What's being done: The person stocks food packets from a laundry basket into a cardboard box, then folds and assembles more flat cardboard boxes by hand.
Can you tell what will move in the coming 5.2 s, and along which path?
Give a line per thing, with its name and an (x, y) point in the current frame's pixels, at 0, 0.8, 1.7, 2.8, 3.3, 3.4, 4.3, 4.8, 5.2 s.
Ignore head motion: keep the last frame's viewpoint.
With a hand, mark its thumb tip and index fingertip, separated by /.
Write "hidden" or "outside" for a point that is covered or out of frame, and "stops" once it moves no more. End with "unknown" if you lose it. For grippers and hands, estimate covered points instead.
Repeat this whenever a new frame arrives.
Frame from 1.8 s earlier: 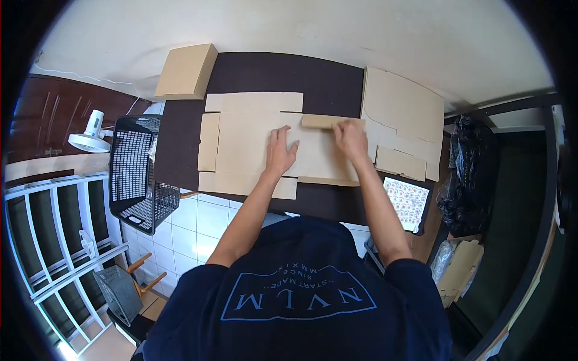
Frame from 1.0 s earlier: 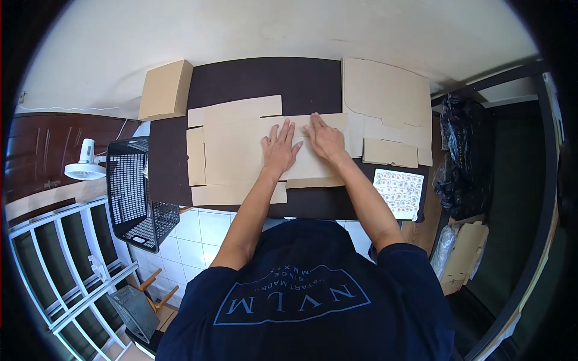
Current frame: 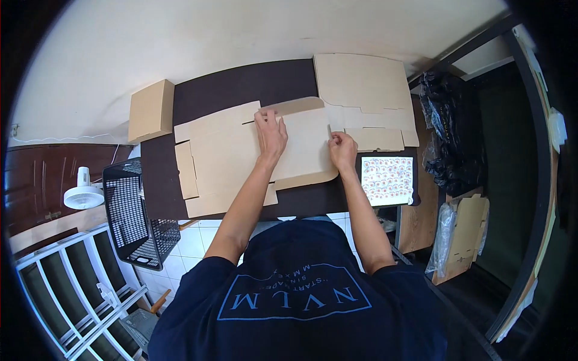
brown folding cardboard box: (256, 153) (261, 154) (239, 161) (223, 162) (229, 157) (228, 158) (236, 162) stops
left hand: (280, 120)/(275, 109) (317, 140)/(324, 128) (214, 198)/(213, 185) (188, 188)/(176, 179) (192, 186)/(176, 175) unknown
right hand: (330, 142)/(334, 136) (327, 143)/(328, 132) (287, 188)/(290, 184) (234, 174)/(236, 159) (199, 212)/(201, 192) (211, 208)/(215, 188) (267, 192)/(281, 184) (239, 202)/(244, 191) (237, 209)/(248, 197)

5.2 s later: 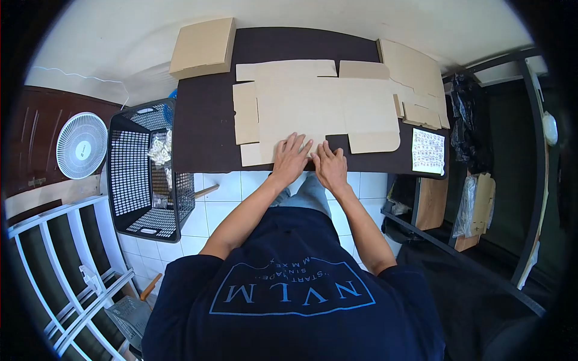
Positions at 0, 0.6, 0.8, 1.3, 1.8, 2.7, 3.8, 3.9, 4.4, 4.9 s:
brown folding cardboard box: (318, 107) (307, 110) (305, 114) (312, 108) (311, 109) (320, 103) (321, 112) stops
left hand: (308, 159)/(312, 141) (297, 154)/(298, 134) (234, 155)/(229, 150) (262, 160)/(259, 145) (264, 167)/(260, 153) (250, 86)/(245, 84) (232, 127)/(247, 106) (233, 129)/(248, 106) stops
right hand: (313, 156)/(322, 146) (306, 180)/(318, 182) (277, 172)/(280, 170) (266, 143)/(277, 143) (267, 143)/(279, 144) (277, 124)/(276, 126) (279, 86)/(284, 87) (257, 106)/(259, 95) (288, 105)/(287, 87) (299, 99)/(306, 82)

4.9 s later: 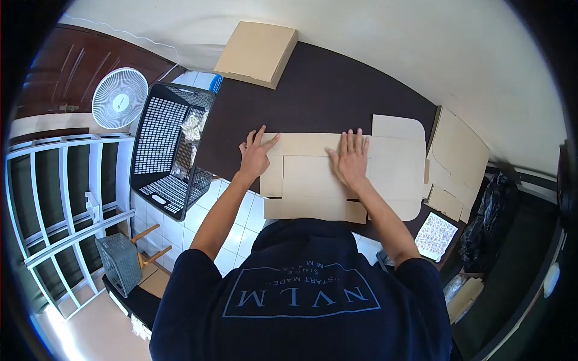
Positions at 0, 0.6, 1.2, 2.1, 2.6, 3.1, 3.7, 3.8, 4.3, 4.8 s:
left hand: (261, 154)/(278, 137) (268, 136)/(270, 127) (286, 145)/(282, 132) (286, 142)/(283, 131) (320, 143)/(318, 140) (330, 136)/(333, 123) (329, 136)/(331, 123) (328, 135)/(331, 121) (312, 143)/(312, 130) (282, 183)/(266, 157)
right hand: (331, 149)/(346, 132) (299, 125)/(301, 120) (295, 134)/(294, 124) (298, 134)/(297, 123) (364, 125)/(374, 122) (342, 126)/(346, 116) (347, 141)/(349, 135) (348, 136)/(350, 133) (350, 119)/(358, 107) (403, 194)/(417, 198)

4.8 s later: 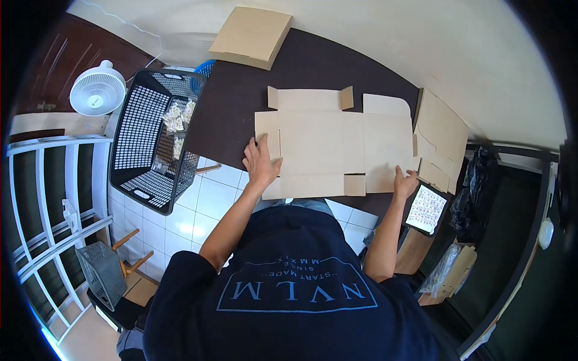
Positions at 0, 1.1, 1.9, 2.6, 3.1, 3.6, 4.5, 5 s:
brown folding cardboard box: (336, 143) (339, 143) (316, 121) (315, 127) (315, 126) (312, 125) (314, 122) (318, 113)
left hand: (280, 160)/(263, 135) (280, 136)/(264, 111) (250, 187)/(252, 177) (236, 148)/(242, 137) (266, 158)/(268, 152) (268, 163)/(271, 153) (258, 141)/(260, 137) (253, 138)/(259, 133)
right hand: (396, 167)/(408, 170) (382, 180)/(376, 182) (396, 120)/(399, 121) (332, 200)/(332, 191) (309, 183)/(309, 177) (306, 179)/(305, 176) (314, 193)/(303, 175) (314, 186)/(317, 167)

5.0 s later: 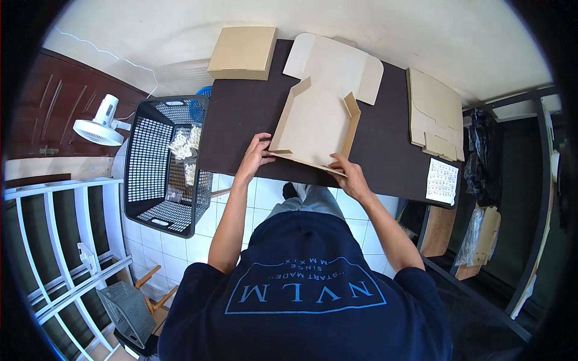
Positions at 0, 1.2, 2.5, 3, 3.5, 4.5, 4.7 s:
brown folding cardboard box: (322, 106) (324, 107) (323, 110) (320, 108) (321, 114) (302, 62) (301, 60)
left hand: (266, 140)/(270, 136) (292, 165)/(291, 159) (301, 93)/(296, 85) (294, 88)/(290, 97) (297, 85)/(281, 82) (277, 46)/(275, 50) (278, 43)/(277, 46)
right hand: (333, 176)/(332, 157) (328, 173)/(325, 169) (376, 100)/(379, 105) (373, 85)/(367, 82) (367, 111)/(367, 112) (343, 43)/(340, 49) (344, 39)/(342, 44)

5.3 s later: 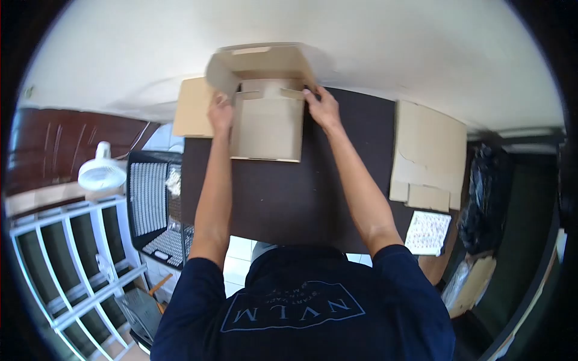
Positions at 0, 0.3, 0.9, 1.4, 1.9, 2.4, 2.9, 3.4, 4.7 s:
brown folding cardboard box: (266, 104) (266, 118) (271, 119) stops
flat brown cardboard box blank: (429, 155) (429, 155) (424, 156) (446, 159) (452, 245) (340, 246) (328, 219) (339, 223) (336, 220)
left hand: (226, 98)/(216, 91) (224, 133)/(217, 126) (270, 188)/(271, 179) (345, 184)/(339, 162) (383, 159)/(389, 153) (283, 235)/(282, 209) (269, 216)/(264, 197) (280, 219)/(280, 203) (261, 243)/(262, 236)
right hand: (306, 91)/(315, 85) (408, 130)/(410, 134) (456, 160)/(454, 166) (500, 177)/(498, 169) (508, 306)/(515, 285) (485, 276)/(485, 262) (390, 215)/(420, 204) (400, 222)/(436, 217) (343, 285)/(348, 280)

